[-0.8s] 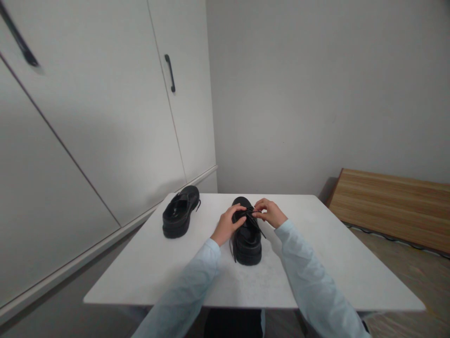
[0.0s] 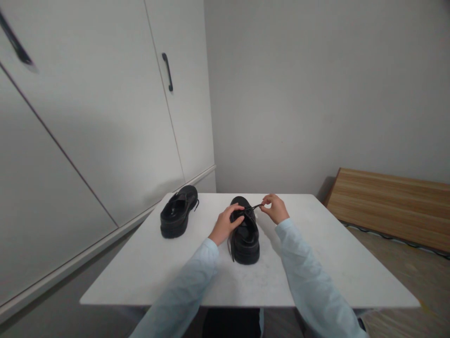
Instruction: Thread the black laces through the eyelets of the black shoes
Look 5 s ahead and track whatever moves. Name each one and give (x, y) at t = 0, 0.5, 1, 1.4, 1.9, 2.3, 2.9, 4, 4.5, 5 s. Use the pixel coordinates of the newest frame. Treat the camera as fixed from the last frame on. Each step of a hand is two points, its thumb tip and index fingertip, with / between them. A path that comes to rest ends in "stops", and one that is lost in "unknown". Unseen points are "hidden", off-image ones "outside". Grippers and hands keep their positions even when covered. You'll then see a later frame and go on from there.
black shoelace: (254, 207) (255, 204) (248, 214) (248, 214) (242, 214) (242, 213) (241, 214) (239, 212) (235, 210) (233, 209)
right hand: (261, 206)/(262, 206) (270, 198)/(268, 198) (257, 207)/(256, 200) (246, 226)/(243, 204) stops

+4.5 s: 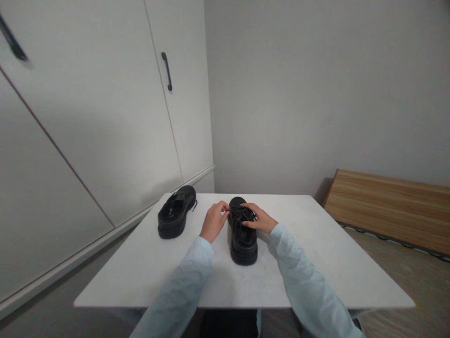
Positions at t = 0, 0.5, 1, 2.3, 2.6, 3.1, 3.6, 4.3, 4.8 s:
black shoelace: (233, 211) (230, 209) (230, 208) (246, 211) (247, 212) stops
left hand: (228, 213)/(229, 211) (222, 210)/(222, 207) (222, 207)/(220, 205) (232, 210)/(231, 209) (235, 215)/(235, 207) (241, 224)/(240, 206) stops
right hand: (243, 223)/(239, 206) (243, 224)/(239, 206) (243, 224)/(239, 206) (248, 211)/(250, 209) (247, 212)/(250, 213) (248, 208)/(250, 209) (247, 207)/(249, 209) (250, 206)/(251, 201) (249, 210)/(250, 207)

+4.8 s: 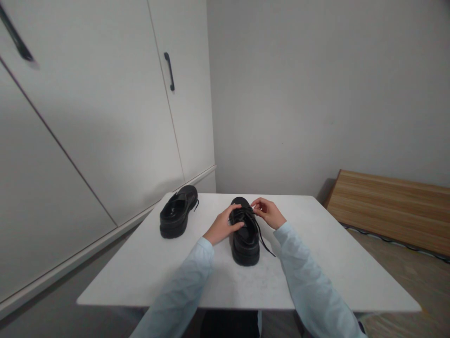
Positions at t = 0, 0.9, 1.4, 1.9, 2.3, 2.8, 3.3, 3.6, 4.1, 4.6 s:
black shoelace: (252, 210) (255, 207) (256, 206) (253, 215) (253, 215) (244, 213) stops
left hand: (242, 224)/(243, 207) (242, 224)/(242, 207) (242, 224)/(242, 208) (242, 224)/(242, 208) (242, 220)/(242, 209) (236, 212)/(237, 212) (236, 211)/(236, 212) (236, 210)/(236, 212) (240, 215)/(238, 212) (237, 212)/(234, 214)
right hand: (251, 210)/(252, 207) (263, 203)/(264, 202) (270, 196)/(275, 195) (257, 206)/(255, 200) (246, 225)/(244, 204) stops

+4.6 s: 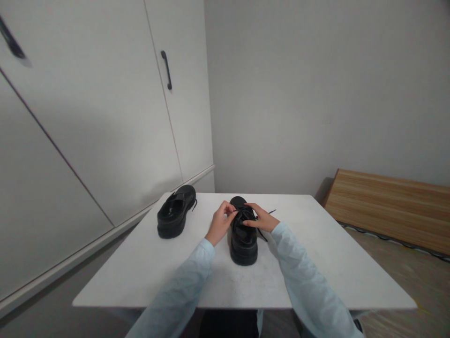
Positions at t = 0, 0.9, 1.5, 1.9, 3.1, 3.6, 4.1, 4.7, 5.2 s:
black shoelace: (240, 212) (237, 211) (230, 208) (231, 207) (232, 210) (230, 209) (230, 208) (247, 210) (250, 210)
left hand: (235, 211)/(232, 213) (230, 214)/(234, 211) (224, 207)/(221, 204) (225, 206)/(221, 204) (229, 215)/(231, 212) (219, 211)/(224, 211) (220, 210)/(223, 205) (236, 218)/(236, 208) (241, 224)/(238, 204)
right hand: (244, 224)/(243, 205) (244, 223)/(243, 205) (244, 223)/(243, 205) (244, 223)/(243, 205) (244, 223)/(243, 205) (244, 223)/(243, 205) (244, 222)/(243, 205) (250, 206)/(249, 208) (250, 210)/(250, 209)

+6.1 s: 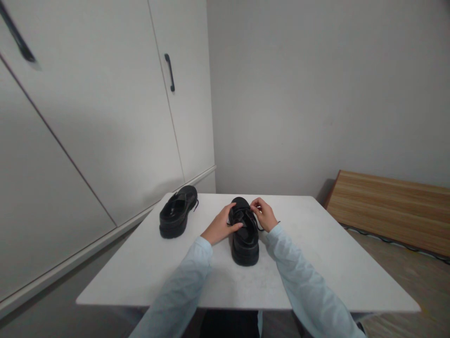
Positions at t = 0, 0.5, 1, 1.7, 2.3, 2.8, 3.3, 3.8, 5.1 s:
black shoelace: (252, 210) (251, 208) (253, 210) (254, 212) (257, 207) (258, 205) (260, 206) (260, 206) (269, 213)
right hand: (251, 206)/(252, 207) (251, 207)/(253, 201) (254, 209)/(252, 206) (254, 212)/(256, 213) (265, 206)/(266, 207) (264, 201)/(269, 201) (265, 199)/(269, 200) (268, 201)/(268, 202) (244, 220)/(245, 205)

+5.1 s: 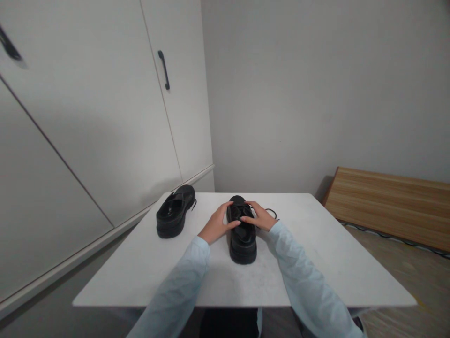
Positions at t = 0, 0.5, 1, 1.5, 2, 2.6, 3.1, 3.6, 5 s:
black shoelace: (267, 211) (267, 211) (239, 209) (237, 209) (237, 209) (236, 208) (236, 209) (234, 208) (225, 202)
left hand: (238, 221)/(234, 203) (229, 210)/(232, 208) (231, 209)/(232, 208) (230, 208)/(230, 208) (230, 207)/(230, 208) (230, 206)/(230, 204) (231, 209)/(230, 209) (227, 204)/(227, 206) (218, 201)/(218, 202)

